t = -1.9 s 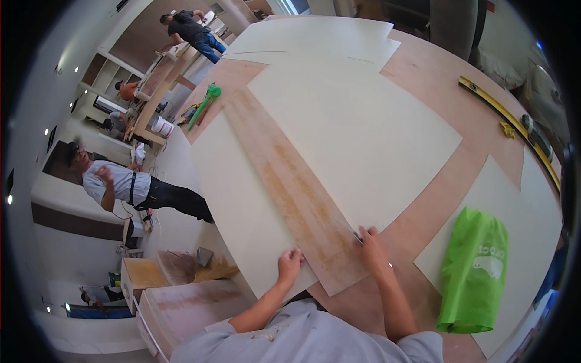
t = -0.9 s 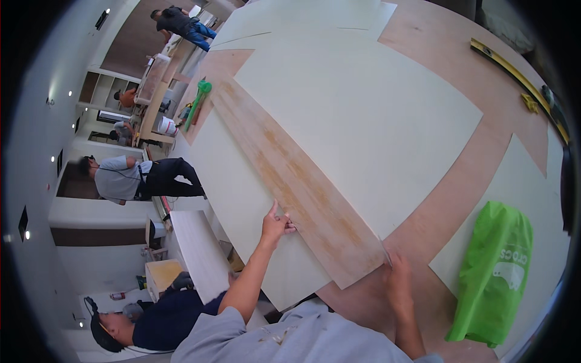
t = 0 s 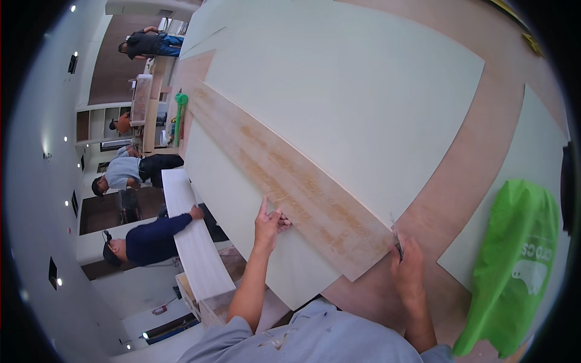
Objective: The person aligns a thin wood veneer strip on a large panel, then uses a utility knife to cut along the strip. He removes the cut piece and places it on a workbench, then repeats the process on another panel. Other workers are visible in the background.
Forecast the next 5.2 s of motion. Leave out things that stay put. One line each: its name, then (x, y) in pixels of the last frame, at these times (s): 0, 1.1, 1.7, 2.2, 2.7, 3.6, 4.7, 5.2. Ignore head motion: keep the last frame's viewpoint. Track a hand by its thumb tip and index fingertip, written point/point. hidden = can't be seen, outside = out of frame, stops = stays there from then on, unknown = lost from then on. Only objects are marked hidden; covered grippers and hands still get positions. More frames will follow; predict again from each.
long plywood strip: (283, 177) (293, 203) (286, 202) (285, 195) (285, 174) (292, 128) (278, 98) (278, 98)
large cream laminate sheet: (318, 127) (318, 127) (318, 127) (318, 127) (318, 127) (318, 127) (256, 168) (264, 160)
metal utility knife: (398, 242) (417, 273) (404, 271) (403, 264) (409, 254) hidden (342, 305) (379, 300)
left hand: (281, 210)/(266, 200) (284, 233)/(267, 219) (274, 233)/(260, 219) (270, 225)/(257, 211) (287, 220)/(273, 207) (243, 203)/(238, 192) (200, 152)/(194, 150) (207, 156)/(201, 156)
right hand: (394, 249)/(398, 233) (409, 280)/(417, 266) (396, 279)/(401, 268) (394, 271)/(400, 260) (403, 259)/(409, 248) (366, 223)/(374, 214) (342, 294)/(352, 298) (372, 287)/(388, 290)

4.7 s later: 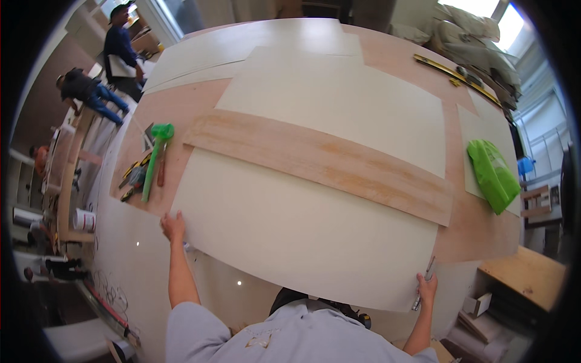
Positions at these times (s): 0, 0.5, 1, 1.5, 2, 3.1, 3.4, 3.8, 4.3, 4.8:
long plywood strip: (322, 159) (322, 159) (322, 159) (322, 159) (322, 159) (322, 159) (364, 113) (305, 99) (305, 94) (305, 85)
large cream laminate sheet: (310, 200) (320, 188) (324, 179) (309, 186) (298, 190) (305, 95) stops
metal utility knife: (425, 281) (451, 242) (448, 212) (448, 237) (450, 241) (449, 195) (453, 160) (456, 179) (463, 173) (458, 165)
left hand: (178, 213)/(165, 213) (188, 218)/(175, 221) (181, 214)/(167, 218) (182, 216)/(171, 219) (187, 216)/(176, 220) (216, 169)/(204, 156) (191, 129)/(185, 124) (189, 130)/(182, 136) (185, 135)/(182, 140) (184, 131)/(181, 135)
right hand: (420, 274)/(426, 272) (442, 240)/(450, 234) (440, 208)/(447, 202) (441, 229)/(448, 223) (443, 231)/(451, 227) (448, 203)/(449, 199) (445, 160)/(450, 159) (450, 175)/(454, 171) (456, 171)/(466, 160) (451, 162)/(462, 151)

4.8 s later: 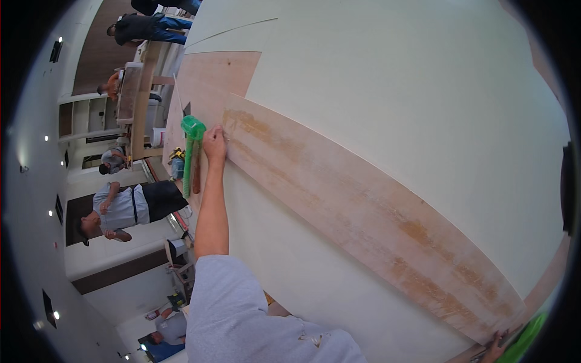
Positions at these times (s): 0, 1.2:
metal utility knife: (499, 341) (490, 351)

